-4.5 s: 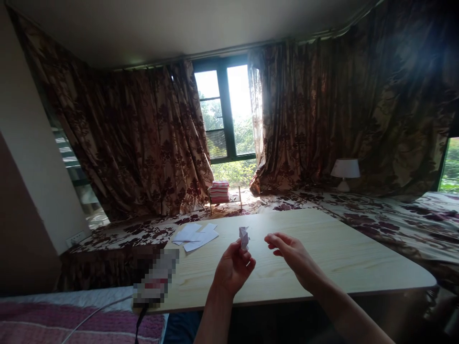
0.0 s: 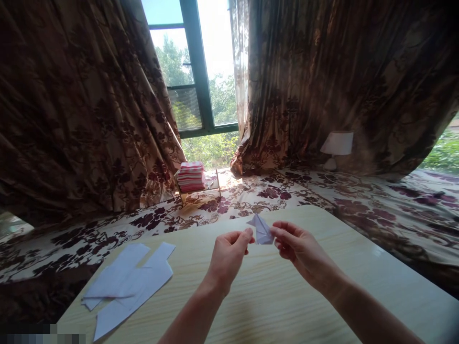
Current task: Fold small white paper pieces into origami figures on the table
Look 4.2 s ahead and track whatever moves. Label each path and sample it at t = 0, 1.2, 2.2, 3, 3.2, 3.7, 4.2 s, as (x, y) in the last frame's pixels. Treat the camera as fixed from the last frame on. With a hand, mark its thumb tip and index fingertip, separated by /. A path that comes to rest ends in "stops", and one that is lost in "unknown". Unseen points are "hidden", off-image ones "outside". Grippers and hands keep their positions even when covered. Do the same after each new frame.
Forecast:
small white origami figure: (261, 230) (250, 229) (261, 233) (265, 243) (265, 243) (269, 240) (268, 240)
left hand: (256, 228)/(257, 243) (249, 229)/(247, 233) (257, 227)/(254, 229) (261, 233)/(265, 237) (264, 235)/(268, 238) (259, 235)/(260, 229) (257, 231)/(259, 232)
right hand: (269, 227)/(272, 228) (276, 239)/(271, 237) (271, 233)/(269, 240) (274, 236)/(272, 234) (272, 238)/(271, 235) (275, 233)/(274, 238) (276, 236)/(275, 237)

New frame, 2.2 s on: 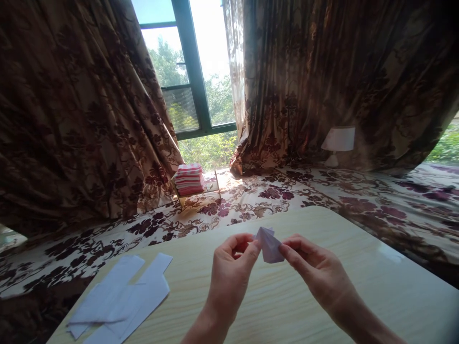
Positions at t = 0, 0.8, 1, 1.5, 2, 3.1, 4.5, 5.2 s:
small white origami figure: (269, 245) (275, 258) (275, 258) (280, 255) (279, 254) (280, 257) (286, 261) (287, 263)
left hand: (265, 240)/(261, 241) (271, 248)/(276, 253) (274, 251)/(280, 255) (269, 251)/(270, 244) (266, 246)/(268, 247) (272, 253)/(275, 256) (272, 258)/(283, 260) (269, 259)/(279, 262)
right hand: (283, 247)/(279, 254) (286, 251)/(284, 248) (284, 253)/(282, 250) (287, 248)/(286, 254) (288, 250)/(287, 251) (286, 254)/(286, 255) (299, 259)/(285, 240) (293, 256)/(283, 244)

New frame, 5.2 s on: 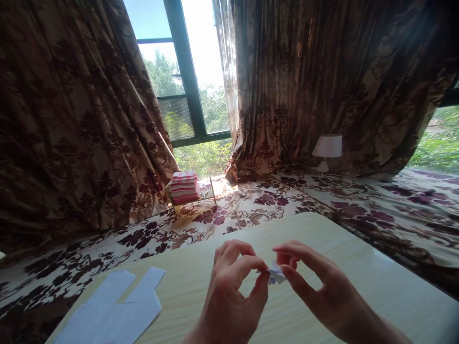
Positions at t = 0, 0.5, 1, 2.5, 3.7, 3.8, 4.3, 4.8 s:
small white origami figure: (276, 274) (277, 276) (271, 275) (274, 276) (263, 257) (262, 259) (257, 259) (321, 235)
left hand: (258, 271)/(268, 274) (262, 274)/(273, 277) (256, 270)/(263, 274) (264, 270)/(274, 272) (260, 256)/(262, 268) (260, 256)/(260, 267) (256, 256)/(251, 274) (248, 252)/(254, 257)
right hand: (281, 267)/(271, 255) (285, 271)/(269, 267) (280, 278)/(272, 276) (282, 273)/(279, 277) (274, 261)/(271, 276) (276, 257)/(270, 266) (267, 265)/(272, 285) (329, 233)/(334, 243)

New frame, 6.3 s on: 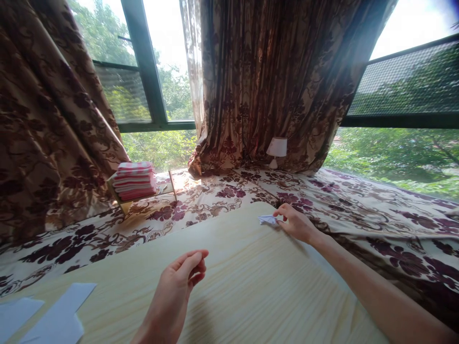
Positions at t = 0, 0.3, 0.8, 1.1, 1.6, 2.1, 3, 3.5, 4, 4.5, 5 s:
small white origami figure: (269, 221) (264, 222) (243, 220) (200, 249) (206, 257) (205, 264) (199, 259) (203, 258) (209, 245) (211, 253) (215, 264)
left hand: (205, 252)/(209, 258) (204, 252)/(208, 257) (202, 253)/(206, 252) (202, 252)/(209, 245) (205, 253)/(212, 256) (213, 258)/(214, 275) (204, 250)/(208, 262) (207, 252)/(210, 261) (202, 249)/(205, 242) (204, 252)/(210, 253) (209, 258)/(212, 275)
right hand: (274, 219)/(273, 216) (271, 223)/(269, 218) (247, 223)/(246, 225) (207, 250)/(207, 257) (213, 250)/(212, 243) (211, 257)/(214, 261) (217, 263)/(212, 267) (210, 259)/(211, 269) (220, 245)/(227, 260) (215, 249)/(214, 245) (210, 261)/(214, 269)

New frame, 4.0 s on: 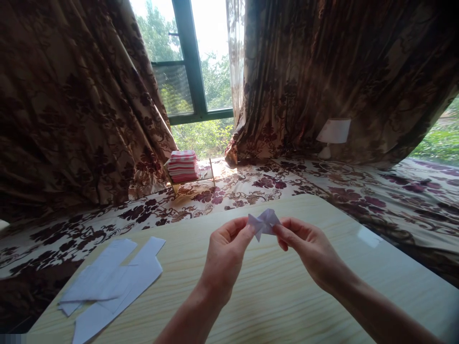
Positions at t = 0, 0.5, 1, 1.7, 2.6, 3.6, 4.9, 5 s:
small white origami figure: (263, 224) (265, 231) (270, 242) (273, 230) (259, 227) (320, 209) (321, 218) (322, 218)
left hand: (259, 225)/(259, 219) (260, 228)/(264, 231) (264, 235)/(268, 250) (271, 239)/(274, 245) (250, 225)/(252, 236) (255, 240)/(258, 244) stops
right hand: (274, 225)/(279, 241) (271, 228)/(265, 225) (266, 237)/(267, 246) (271, 228)/(270, 235) (275, 230)/(272, 224) (327, 212)/(329, 214) (326, 218)/(327, 218) (326, 219)/(329, 219)

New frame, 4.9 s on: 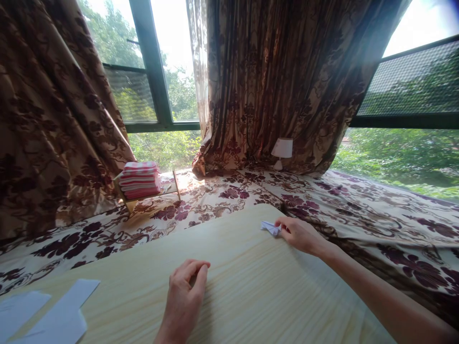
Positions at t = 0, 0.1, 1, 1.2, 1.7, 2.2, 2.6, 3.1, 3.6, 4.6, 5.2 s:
rectangular white paper piece: (20, 336) (20, 336) (20, 336) (20, 336) (20, 336) outside outside outside outside outside outside
left hand: (207, 265)/(213, 269) (208, 265)/(213, 269) (207, 265)/(214, 269) (208, 265)/(214, 272) (108, 307)/(121, 301) outside outside unknown
right hand: (275, 229)/(276, 228) (275, 229)/(277, 228) (266, 229)/(266, 225) (269, 223)/(267, 218) (233, 278)/(228, 278) outside outside outside outside unknown

